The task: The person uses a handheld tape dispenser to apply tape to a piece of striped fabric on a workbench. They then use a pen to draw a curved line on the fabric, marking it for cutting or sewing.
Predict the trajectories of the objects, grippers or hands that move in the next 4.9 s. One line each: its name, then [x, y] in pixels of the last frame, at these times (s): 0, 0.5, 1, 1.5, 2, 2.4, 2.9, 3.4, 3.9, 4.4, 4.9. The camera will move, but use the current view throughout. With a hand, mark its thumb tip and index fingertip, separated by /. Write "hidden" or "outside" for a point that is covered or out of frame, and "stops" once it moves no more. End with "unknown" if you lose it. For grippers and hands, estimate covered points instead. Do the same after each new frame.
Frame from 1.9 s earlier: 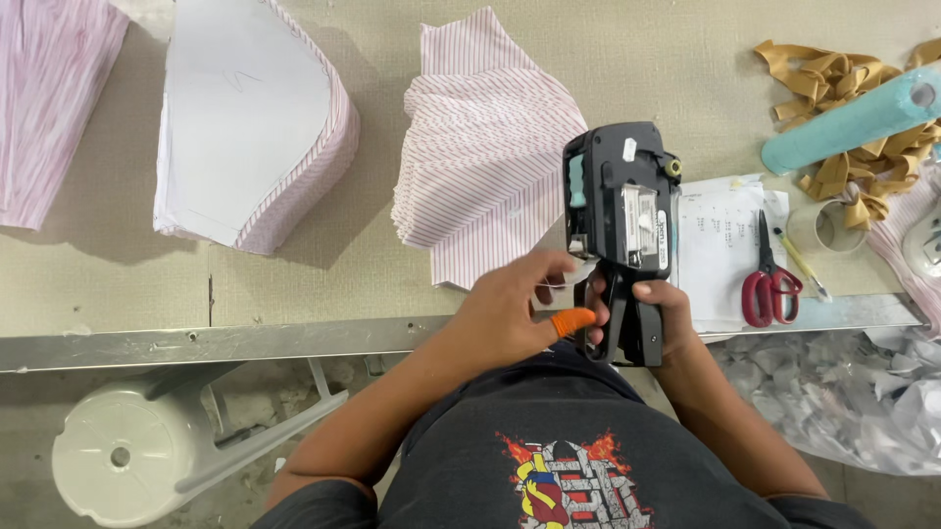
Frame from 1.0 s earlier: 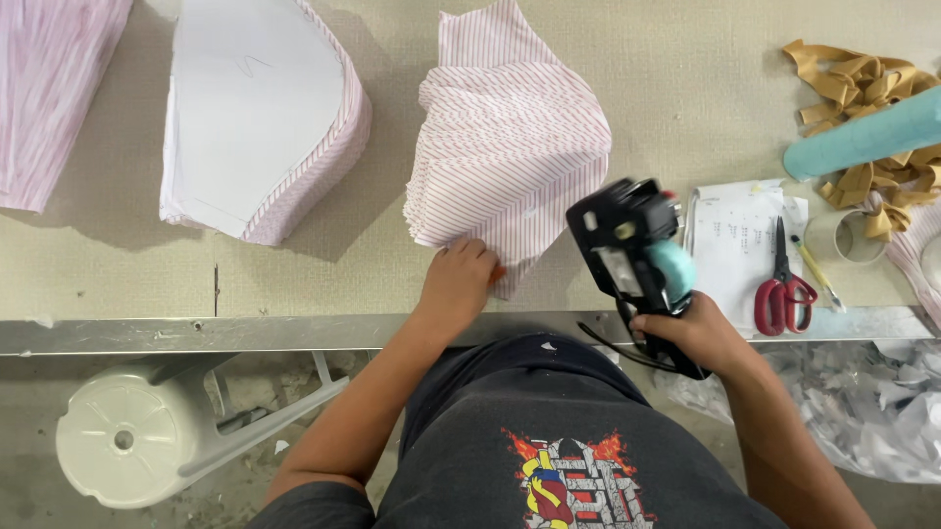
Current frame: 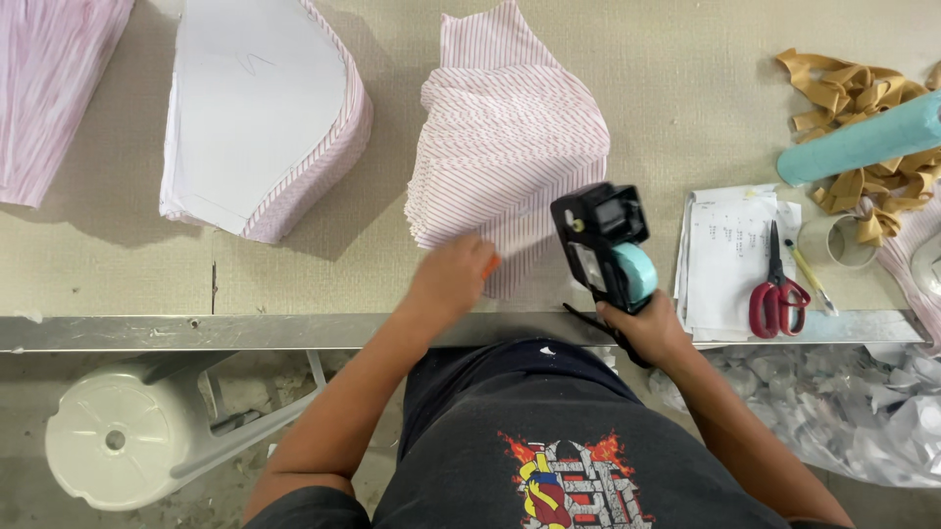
black handheld label tape dispenser: [607, 256] [592, 266] [618, 246] [618, 245] [620, 249] [616, 247] [616, 245] [600, 240] [592, 247] [570, 249] [578, 248]
left hand: [477, 272]/[487, 255] [504, 280]/[492, 261] [440, 207]/[439, 195] [452, 224]/[457, 211] [495, 284]/[489, 262] [477, 232]/[472, 229] [485, 247]/[478, 228] [438, 176]/[435, 170] [491, 279]/[486, 268] [505, 287]/[484, 272] [470, 160]/[429, 134]
right hand: [589, 309]/[619, 317] [591, 322]/[621, 317] [582, 303]/[609, 278] [581, 298]/[606, 270] [589, 297]/[619, 299] [588, 305]/[619, 284] [582, 292]/[595, 279] [577, 301]/[593, 267] [584, 305]/[609, 305] [572, 306]/[596, 312] [574, 307]/[596, 286]

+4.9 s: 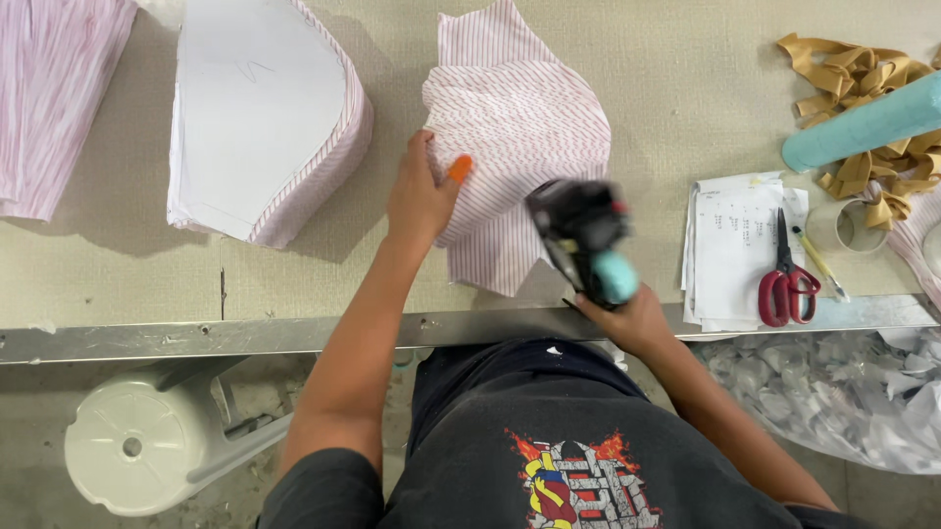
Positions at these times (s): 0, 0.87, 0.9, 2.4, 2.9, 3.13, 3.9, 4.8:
black handheld label tape dispenser: [582, 242] [607, 247] [611, 245] [611, 248] [600, 233] [603, 267] [664, 284] [664, 284]
stack of pink striped fabric pieces: [513, 147] [509, 144] [509, 144] [510, 145] [513, 137] [511, 138] [517, 138] [504, 126]
left hand: [470, 158]/[429, 134] [479, 248]/[474, 245] [474, 231]/[469, 228] [506, 284]/[495, 264] [444, 176]/[440, 177] [479, 218]/[472, 216] [499, 165]/[471, 148] [496, 110]/[436, 21]
right hand: [580, 301]/[602, 280] [602, 306]/[625, 302] [603, 306]/[626, 301] [599, 306]/[628, 299] [584, 297]/[598, 266] [602, 321]/[633, 316] [630, 190]/[607, 180] [485, 49]/outside

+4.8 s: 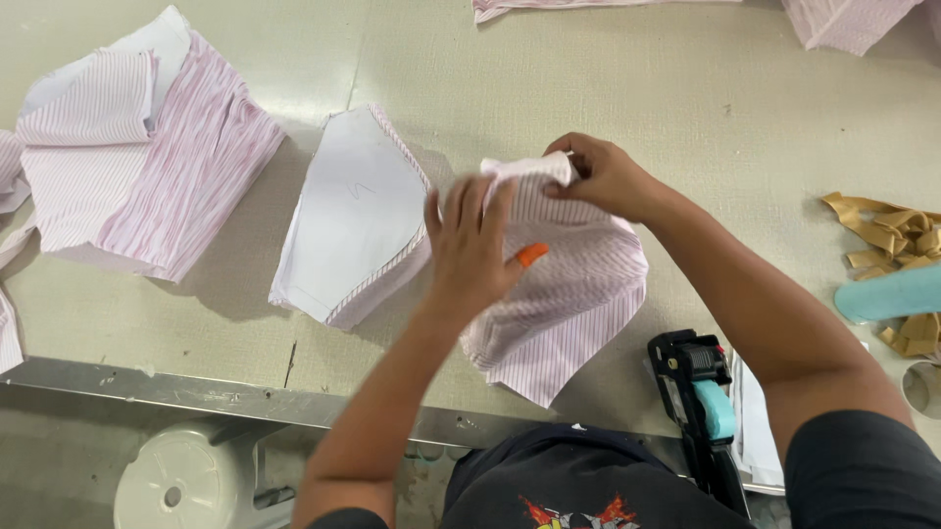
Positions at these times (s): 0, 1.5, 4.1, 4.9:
stack of pink striped fabric pieces: [556, 257] [583, 144] [830, 89] [746, 177]
left hand: [549, 247]/[509, 181] outside [695, 97]/[662, 103] [598, 318]/[611, 306]
right hand: [545, 197]/[544, 159] [631, 201]/[665, 191] [914, 185]/[934, 152] [714, 321]/[752, 280]

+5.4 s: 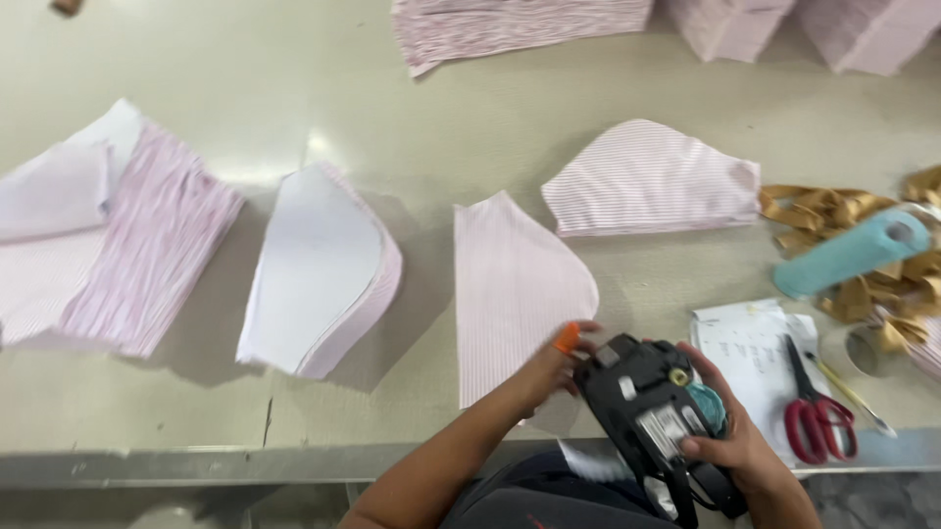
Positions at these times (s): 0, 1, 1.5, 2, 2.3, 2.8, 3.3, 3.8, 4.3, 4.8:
black handheld label tape dispenser: [662, 426] [529, 369] [527, 373] [531, 375] [530, 374] [525, 373] [529, 371] [461, 353] [436, 370] [445, 366]
left hand: [574, 330]/[610, 336] [513, 368]/[516, 336] [519, 384]/[517, 344] [527, 386]/[522, 346] [523, 385]/[520, 346] [519, 391]/[517, 345] [532, 393]/[521, 343] [497, 399]/[456, 341] [467, 419]/[425, 360] [477, 414]/[437, 357]
right hand: [678, 440]/[679, 346] [564, 347]/[556, 376] [571, 355]/[570, 382] [578, 355]/[580, 386] [574, 359]/[572, 385] [566, 363]/[559, 380] [571, 356]/[563, 380] [516, 330]/[507, 355] [492, 339]/[491, 361] [503, 331]/[512, 369]

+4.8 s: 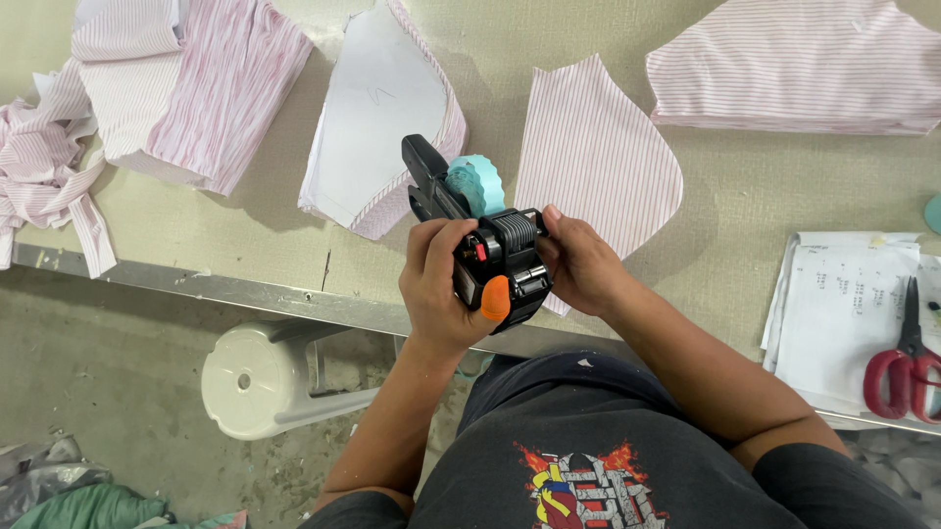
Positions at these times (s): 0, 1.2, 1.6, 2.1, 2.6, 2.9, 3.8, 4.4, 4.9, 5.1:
black handheld label tape dispenser: [484, 240] [486, 241] [485, 244] [480, 247] [478, 249] [478, 249] [772, 294] stops
stack of pink striped fabric pieces: [794, 68] [794, 68] [794, 68] [794, 68] [794, 68] [794, 68] [794, 68] [794, 68] [772, 72] [759, 84]
left hand: [508, 280]/[472, 220] [503, 280]/[470, 222] [504, 282]/[470, 226] [506, 287]/[466, 230] [503, 289]/[465, 232] [505, 290]/[465, 233] [621, 284]/[620, 237] [581, 306]/[637, 256] [688, 249]/[706, 222] [745, 179]/[728, 165]
right hand: [550, 209]/[555, 251] [551, 216]/[541, 260] [549, 213]/[546, 262] [547, 212]/[549, 267] [543, 211]/[549, 270] [541, 208]/[552, 272] [761, 341]/[804, 331] [901, 85]/[921, 74] [849, 90]/[894, 77] [835, 105]/[858, 101]

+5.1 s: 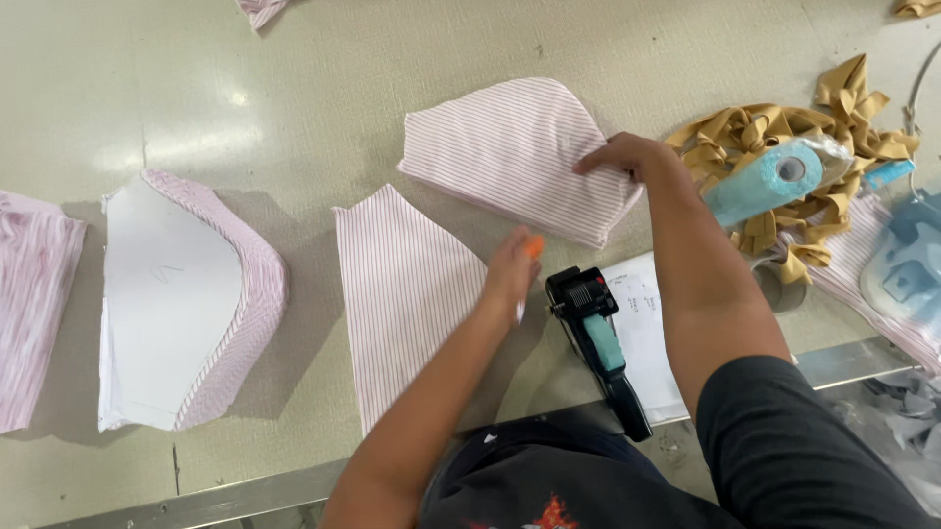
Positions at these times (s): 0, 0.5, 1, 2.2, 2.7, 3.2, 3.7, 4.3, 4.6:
stack of pink striped fabric pieces: [520, 159] [503, 171] [374, 220] [400, 305] [383, 309] [385, 301] stops
yellow pen: [749, 336] [749, 336] [749, 336] [682, 264] [656, 241] [434, 352] [445, 345] [449, 342] [454, 335]
left hand: [534, 251]/[523, 236] [513, 180]/[500, 182] [290, 296]/[291, 307] [368, 396]/[359, 360] [389, 394]/[382, 359] [406, 393]/[407, 353] [411, 392]/[410, 351] [411, 391]/[410, 351] [415, 395]/[409, 364]
right hand: [576, 171]/[598, 154] [544, 154]/[535, 174] unknown

